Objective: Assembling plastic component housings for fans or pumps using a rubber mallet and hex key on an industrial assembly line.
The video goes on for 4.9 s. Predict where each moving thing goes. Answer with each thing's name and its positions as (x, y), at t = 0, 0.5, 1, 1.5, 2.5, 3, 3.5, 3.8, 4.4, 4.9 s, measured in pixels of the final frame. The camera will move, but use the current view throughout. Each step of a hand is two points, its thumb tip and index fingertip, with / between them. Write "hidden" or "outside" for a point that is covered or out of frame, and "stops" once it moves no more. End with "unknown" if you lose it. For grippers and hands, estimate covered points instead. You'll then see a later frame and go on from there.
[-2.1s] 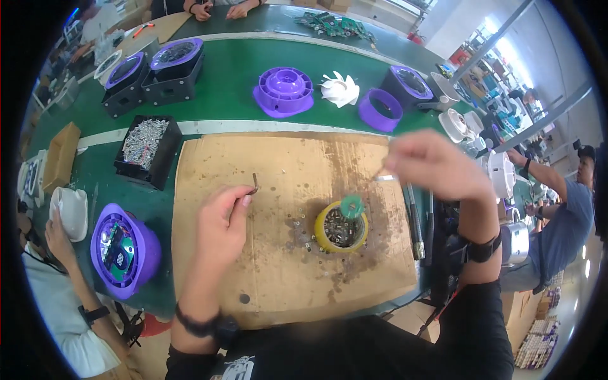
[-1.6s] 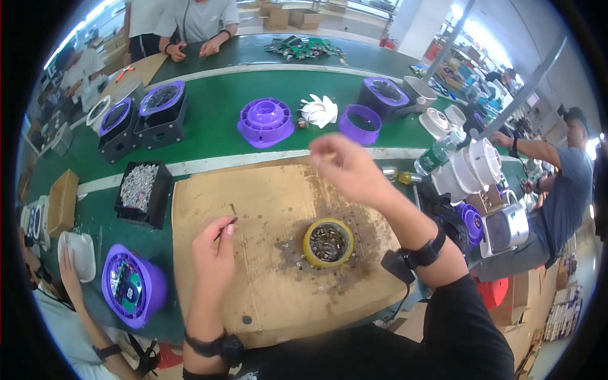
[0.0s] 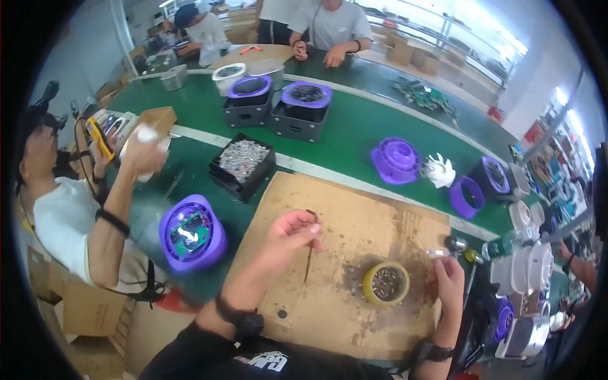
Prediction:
L-shaped hex key: (311, 247) (328, 212) (294, 211) (288, 210) stops
purple housing with circuit board: (192, 234) (192, 234) (192, 234) (192, 234) (192, 234) (192, 234) (192, 234) (186, 220) (198, 138) (199, 140)
left hand: (311, 223)/(316, 217) (322, 217)/(323, 214) (310, 216)/(314, 214) (295, 205)/(301, 197) (288, 206)/(290, 196) (309, 239)/(308, 228) (166, 252)/(171, 251) (168, 238)/(181, 232) (185, 138)/(193, 146) (251, 180)/(217, 157)

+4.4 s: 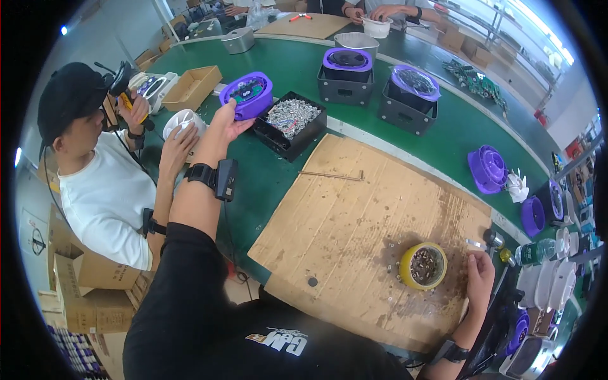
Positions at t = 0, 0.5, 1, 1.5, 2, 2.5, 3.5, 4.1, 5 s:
small flat silver piece: (475, 243) (475, 243) (475, 243) (475, 243) (475, 243) (475, 243) (475, 243) (472, 246) (498, 244)
left hand: (233, 95)/(241, 104) (301, 141)/(266, 115) (267, 162)/(268, 155) (266, 185)/(260, 182) (257, 185)/(259, 179) (274, 170)/(274, 164) (318, 146)/(321, 134) (342, 177)/(347, 173) (352, 211)/(355, 201)
right hand: (472, 256)/(468, 256) (472, 256)/(469, 255) (473, 255)/(470, 254) (475, 255)/(473, 253) (474, 255)/(472, 254) (468, 256)/(467, 255) (523, 276)/(523, 270) (475, 257)/(480, 252) (497, 251)/(492, 252)

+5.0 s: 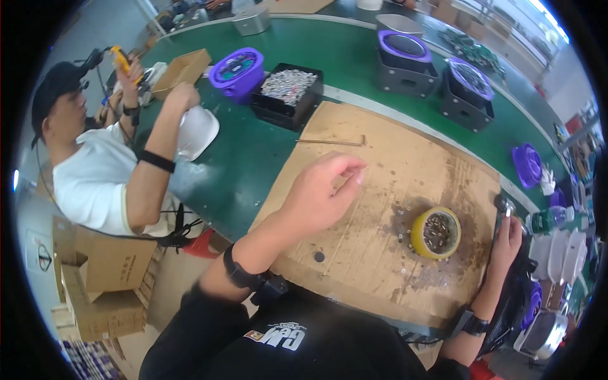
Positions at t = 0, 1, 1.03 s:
left hand: (357, 175)/(359, 164) (71, 303)/(35, 213) unknown
right hand: (508, 218)/(503, 219) (518, 226)/(513, 230) (521, 228)/(515, 233)

